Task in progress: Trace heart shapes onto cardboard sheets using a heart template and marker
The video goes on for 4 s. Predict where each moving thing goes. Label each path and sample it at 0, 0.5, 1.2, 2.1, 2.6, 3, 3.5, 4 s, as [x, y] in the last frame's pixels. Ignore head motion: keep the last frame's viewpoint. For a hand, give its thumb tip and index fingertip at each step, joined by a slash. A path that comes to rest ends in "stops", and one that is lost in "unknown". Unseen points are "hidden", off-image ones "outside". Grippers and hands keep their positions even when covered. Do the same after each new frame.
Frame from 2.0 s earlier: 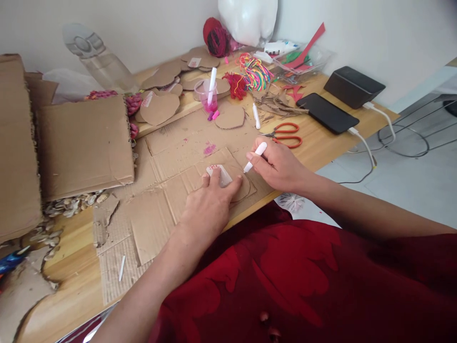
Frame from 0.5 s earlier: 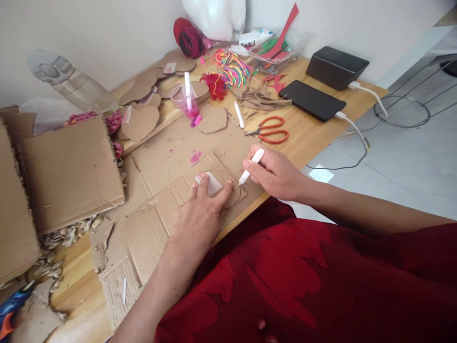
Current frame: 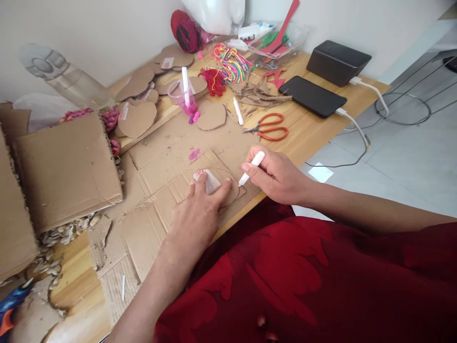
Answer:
white marker pen: [252, 168] [251, 173] [251, 177] [249, 174] [228, 176] [226, 173] stops
left hand: [213, 200]/[228, 181] [216, 200]/[228, 180] [213, 199]/[229, 179] [213, 198]/[229, 179] [214, 197]/[221, 183] [205, 197]/[216, 190] [203, 191]/[207, 189] [211, 200]/[226, 189]
right hand: [243, 164]/[253, 171] [243, 174]/[252, 179] [241, 182]/[250, 184] [239, 173]/[250, 175] [226, 188]/[222, 185] [228, 191]/[223, 182] [227, 188]/[223, 180] [223, 190]/[220, 178]

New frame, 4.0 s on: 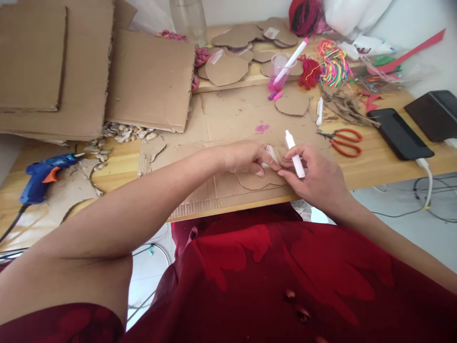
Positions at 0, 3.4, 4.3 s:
white marker pen: [295, 154] [261, 193] [276, 199]
right hand: [283, 170]/[287, 159] [250, 192]/[260, 197] [265, 199]/[269, 201]

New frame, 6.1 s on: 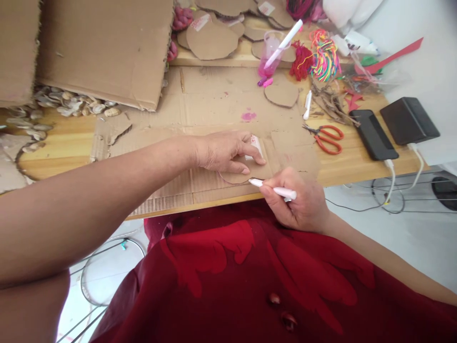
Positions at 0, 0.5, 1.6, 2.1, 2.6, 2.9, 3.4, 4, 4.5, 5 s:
white marker pen: [273, 189] [278, 187] [283, 185] [293, 187] [293, 189] [304, 188] [304, 187] [291, 189] [299, 185] [309, 180]
right hand: [264, 188]/[266, 192] [266, 187]/[267, 192] [271, 184]/[275, 189] [281, 185]/[286, 191] [284, 186]/[282, 191] [294, 185]/[293, 192] [294, 184]/[291, 190] [286, 185]/[283, 192] [291, 183]/[289, 189] [301, 176]/[301, 183]

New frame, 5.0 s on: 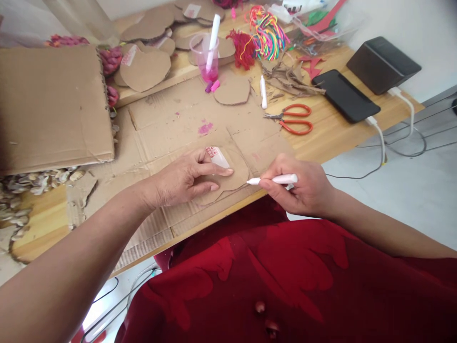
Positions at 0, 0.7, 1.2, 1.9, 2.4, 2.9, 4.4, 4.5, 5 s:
white marker pen: [273, 180] [268, 181] [276, 171] [279, 159] [286, 140] [271, 149] [271, 148] [272, 147] [268, 144]
cardboard heart template with white label: [217, 174] [217, 174] [217, 174] [217, 174] [217, 175] [204, 174] [143, 200] [147, 199] [157, 193]
long rectangular cardboard sheet: [178, 192] [178, 192] [178, 192] [178, 192] [178, 192] [178, 192] [186, 179] [188, 178] [192, 175]
left hand: [219, 187]/[233, 175] [218, 186]/[232, 175] [217, 185]/[232, 174] [217, 184]/[233, 173] [217, 179]/[222, 154] [205, 191]/[202, 141] [144, 236]/[88, 199] [147, 235]/[93, 197] [160, 224]/[119, 190]
right hand: [262, 180]/[268, 184] [259, 180]/[266, 185] [262, 175]/[270, 180] [268, 159]/[278, 165] [281, 143]/[270, 140] [265, 165]/[259, 155] [259, 161]/[261, 152] [259, 160]/[261, 151] [256, 159]/[257, 147]

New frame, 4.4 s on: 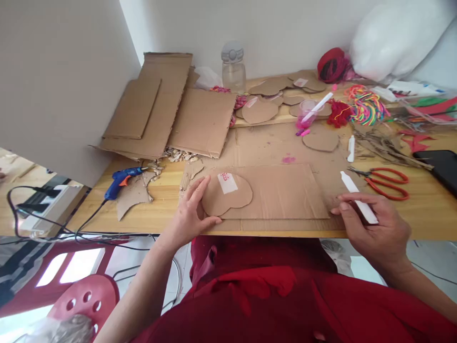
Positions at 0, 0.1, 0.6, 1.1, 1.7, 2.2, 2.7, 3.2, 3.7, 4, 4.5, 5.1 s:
white marker pen: [359, 198] [361, 198] [357, 193] [354, 192] [350, 193] [347, 195] [346, 194] [345, 195] [344, 195] [344, 194] [355, 191] [272, 193]
cardboard heart template with white label: [227, 192] [230, 193] [238, 192] [245, 190] [250, 197] [250, 197] [197, 189] [246, 199] [249, 198] stops
long rectangular cardboard sheet: [263, 191] [266, 191] [271, 191] stops
left hand: [222, 217]/[210, 177] [225, 218]/[213, 177] [235, 215]/[227, 179] [239, 213]/[229, 176] [240, 220]/[229, 174] [246, 215]/[247, 170] [204, 203]/[179, 158] [245, 216]/[241, 168] [248, 215]/[252, 182] [249, 216]/[252, 191] [249, 216]/[251, 192] [243, 208]/[246, 190]
right hand: [341, 204]/[344, 198] [341, 203]/[345, 196] [336, 201]/[342, 192] [332, 201]/[339, 191] [330, 202]/[334, 193] [329, 201]/[332, 195] [331, 203]/[332, 197] [331, 204]/[331, 198] [329, 203]/[330, 198] [330, 203]/[330, 198] [342, 202]/[335, 193] [262, 213]/[260, 203]

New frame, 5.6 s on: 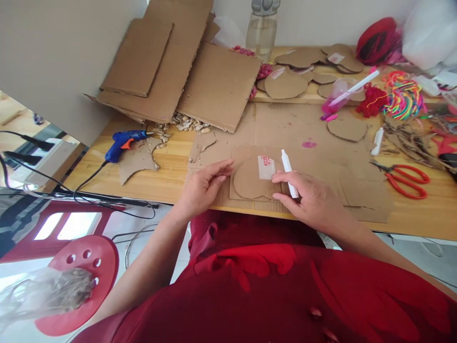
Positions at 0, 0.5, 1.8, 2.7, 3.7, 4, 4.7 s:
white marker pen: [289, 174] [290, 174] [323, 175] [335, 170] [284, 169] [288, 165] [312, 147]
cardboard heart template with white label: [261, 178] [261, 178] [272, 182] [262, 172] [256, 176] [258, 176] [259, 173]
left hand: [225, 177]/[233, 161] [237, 183]/[241, 170] [266, 213]/[269, 170] [268, 190]/[270, 155] [245, 185]/[252, 173] [262, 201]/[262, 175] [260, 197]/[261, 176]
right hand: [278, 193]/[275, 184] [278, 194]/[274, 183] [298, 198]/[300, 181] [318, 186]/[312, 175] [276, 188]/[271, 178] [278, 184]/[274, 173] [304, 153]/[295, 154]

